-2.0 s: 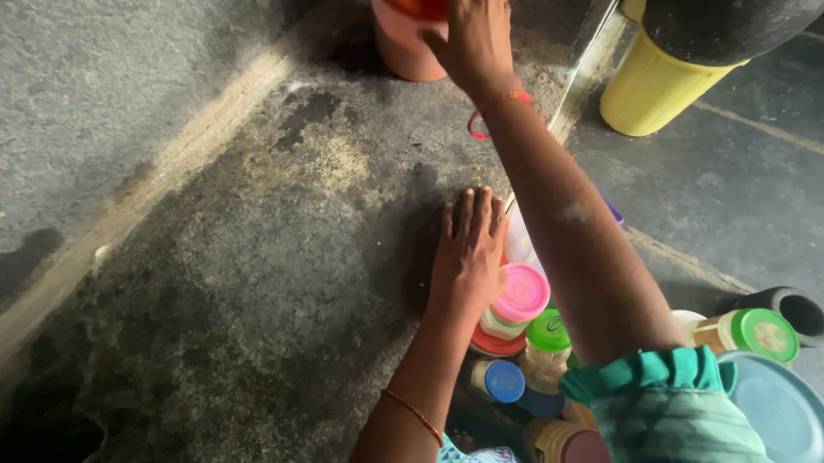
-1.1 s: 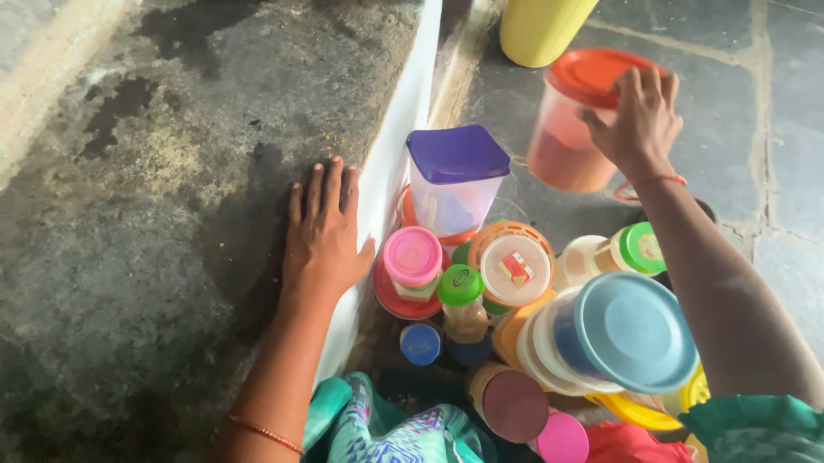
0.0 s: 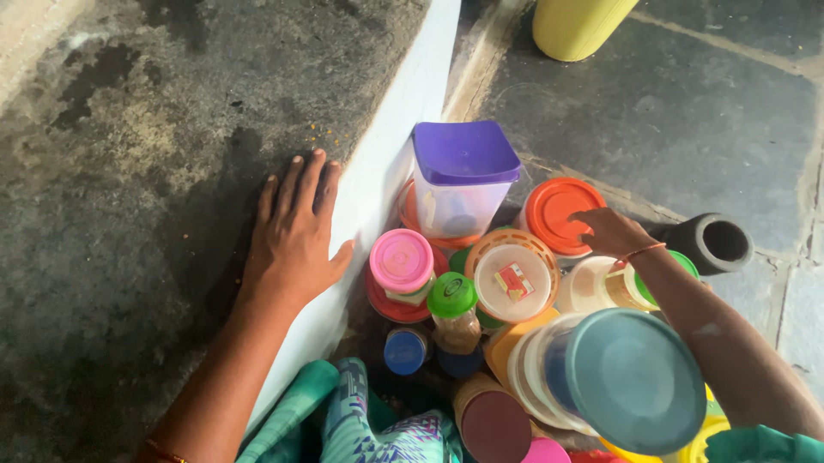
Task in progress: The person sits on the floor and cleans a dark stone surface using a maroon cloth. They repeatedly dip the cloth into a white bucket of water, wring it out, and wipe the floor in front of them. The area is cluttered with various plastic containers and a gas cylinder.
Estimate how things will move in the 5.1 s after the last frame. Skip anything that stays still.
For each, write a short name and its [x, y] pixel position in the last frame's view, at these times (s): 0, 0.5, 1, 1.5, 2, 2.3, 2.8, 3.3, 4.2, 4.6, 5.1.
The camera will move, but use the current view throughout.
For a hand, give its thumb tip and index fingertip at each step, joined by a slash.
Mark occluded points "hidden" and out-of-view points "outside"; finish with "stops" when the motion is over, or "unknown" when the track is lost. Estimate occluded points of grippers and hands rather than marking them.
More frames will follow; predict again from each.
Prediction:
translucent round container with orange-red lid: [561, 221] [629, 212] stops
printed shopping bag with red trim: [595, 458] [595, 458] [595, 458] outside outside outside outside outside outside stops
left hand: [349, 238]/[331, 165] [353, 249]/[350, 167] outside outside outside outside outside outside stops
right hand: [582, 238]/[570, 218] [705, 408]/[700, 369] outside outside outside outside outside outside outside outside outside

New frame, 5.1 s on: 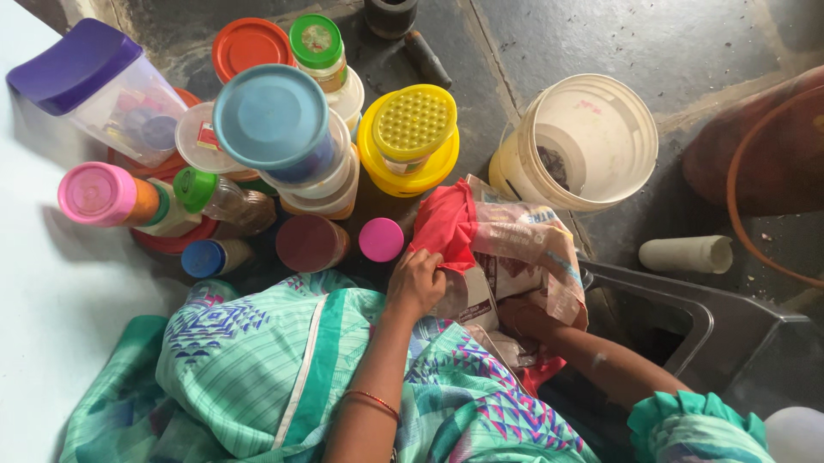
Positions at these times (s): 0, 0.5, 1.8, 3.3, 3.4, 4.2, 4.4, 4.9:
printed shopping bag with red trim: [497, 273] [495, 271] [492, 277] [499, 269] [500, 268] [506, 271] [507, 271] [518, 273]
left hand: [438, 270]/[438, 258] [436, 270]/[437, 260] [409, 257]/[411, 250] [454, 309]/[462, 273] [453, 311]/[460, 274] [457, 301]/[450, 266] [458, 302]/[451, 268] [479, 291]/[470, 263]

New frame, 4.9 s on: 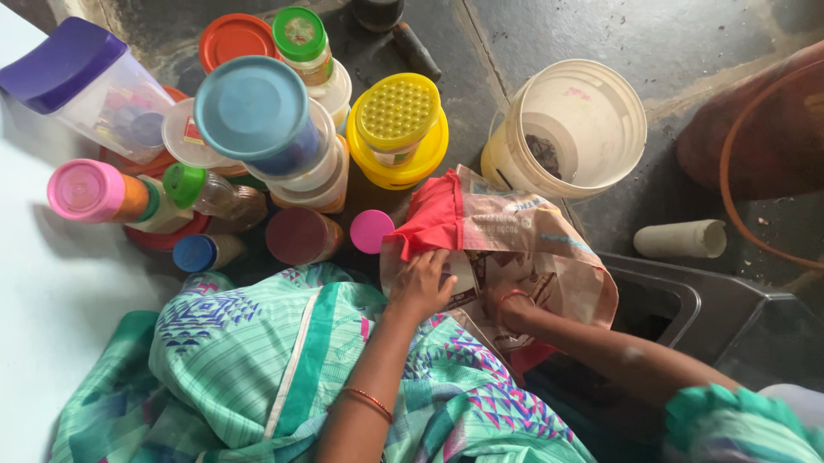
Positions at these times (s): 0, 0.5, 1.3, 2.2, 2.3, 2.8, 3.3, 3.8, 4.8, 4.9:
printed shopping bag with red trim: [500, 264] [497, 274] [506, 283] [520, 322] [517, 325] [481, 356] stops
white plastic bucket: [569, 131] [569, 131] [567, 146] [627, 184] [628, 190] [657, 159] [617, 239] [609, 261] outside outside
small black and pink sachet: hidden [462, 227] [474, 183] [440, 246] [448, 245] [499, 239] [508, 218] [500, 253] outside outside
left hand: [454, 280]/[445, 252] [459, 228]/[460, 215] [488, 180]/[470, 205] [457, 239]/[446, 253] [467, 245]/[461, 256] [541, 232]/[513, 245] [563, 213]/[514, 220] [545, 263]/[501, 242] outside outside
right hand: [489, 311]/[489, 304] [497, 194]/[498, 189] [533, 199]/[524, 188] [595, 226]/[591, 203] [612, 221]/[608, 190] [654, 213]/[648, 184] [594, 303]/[600, 270] [680, 266]/[705, 237] unknown

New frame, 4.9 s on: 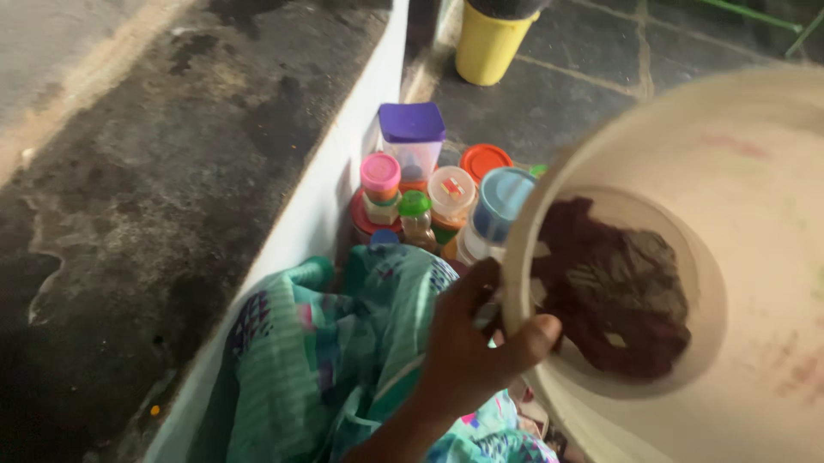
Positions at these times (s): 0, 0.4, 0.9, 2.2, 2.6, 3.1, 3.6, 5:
white plastic bucket: [669, 277] [455, 238] [376, 284] [400, 250] [397, 243] stops
small black and pink sachet: [488, 315] [253, 324] [259, 332] [304, 285] [292, 277] [382, 211] [378, 215] [411, 223]
left hand: [546, 328]/[529, 291] [301, 311]/[295, 282] [279, 311]/[283, 317] [318, 277]/[317, 281] [309, 257]/[296, 259] [379, 217]/[383, 204] [369, 216]/[366, 206] [346, 188]/[346, 189]

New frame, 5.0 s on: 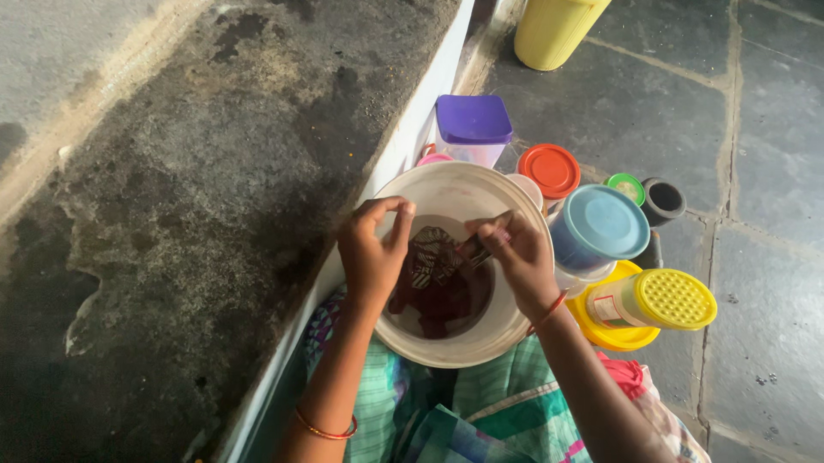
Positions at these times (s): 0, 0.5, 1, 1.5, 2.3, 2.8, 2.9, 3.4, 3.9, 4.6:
small black and pink sachet: [476, 248] [482, 207] [492, 183] [499, 174] [503, 173] [488, 219] [491, 218] [480, 227] [464, 235] [441, 243]
left hand: [409, 205]/[406, 205] [404, 217]/[398, 217] [401, 217]/[396, 220] [400, 217]/[395, 221] [401, 218]/[395, 221] [402, 220]/[399, 220] [402, 220]/[399, 221] [420, 234]/[416, 232] [449, 252]/[442, 251] [430, 251]/[422, 250]
right hand: [485, 229]/[484, 234] [483, 216]/[473, 213] [497, 185]/[490, 181] [503, 169]/[500, 167] [519, 177]/[506, 175] [502, 217]/[492, 224] [503, 215]/[493, 221] [485, 233]/[479, 235] [466, 249]/[461, 241] [488, 242]/[480, 226]

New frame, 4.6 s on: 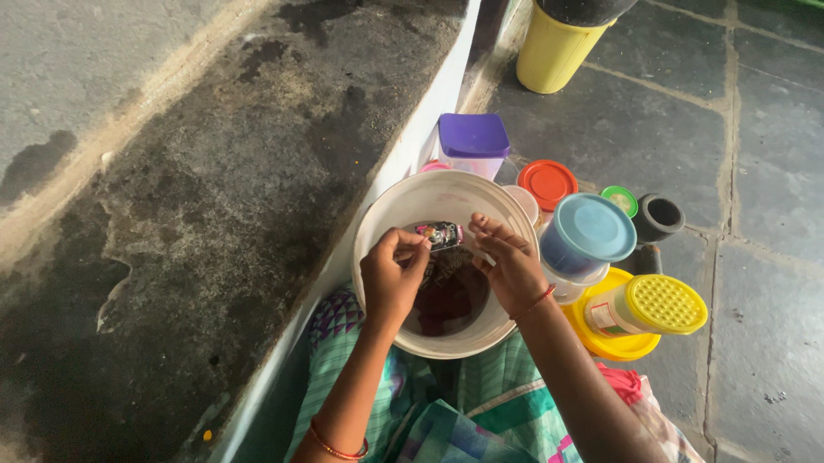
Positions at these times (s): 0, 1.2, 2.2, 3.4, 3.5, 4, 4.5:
small black and pink sachet: [438, 235] [520, 226] [627, 405] hidden hidden hidden [592, 387]
maroon cloth with striped patch: [449, 286] [449, 286] [449, 286] [415, 281] [414, 280] [416, 277] [431, 248]
left hand: [427, 242]/[421, 242] [486, 232]/[484, 234] [624, 395]/[619, 395] [353, 167]/[354, 164] [356, 171]/[358, 165] [385, 171]/[377, 178] [426, 201]/[428, 186]
right hand: [482, 237]/[475, 223] [548, 232]/[554, 219] [644, 403]/[650, 396] [409, 271]/[405, 254] [410, 276]/[405, 258] [421, 280]/[419, 273] [429, 218]/[427, 204]

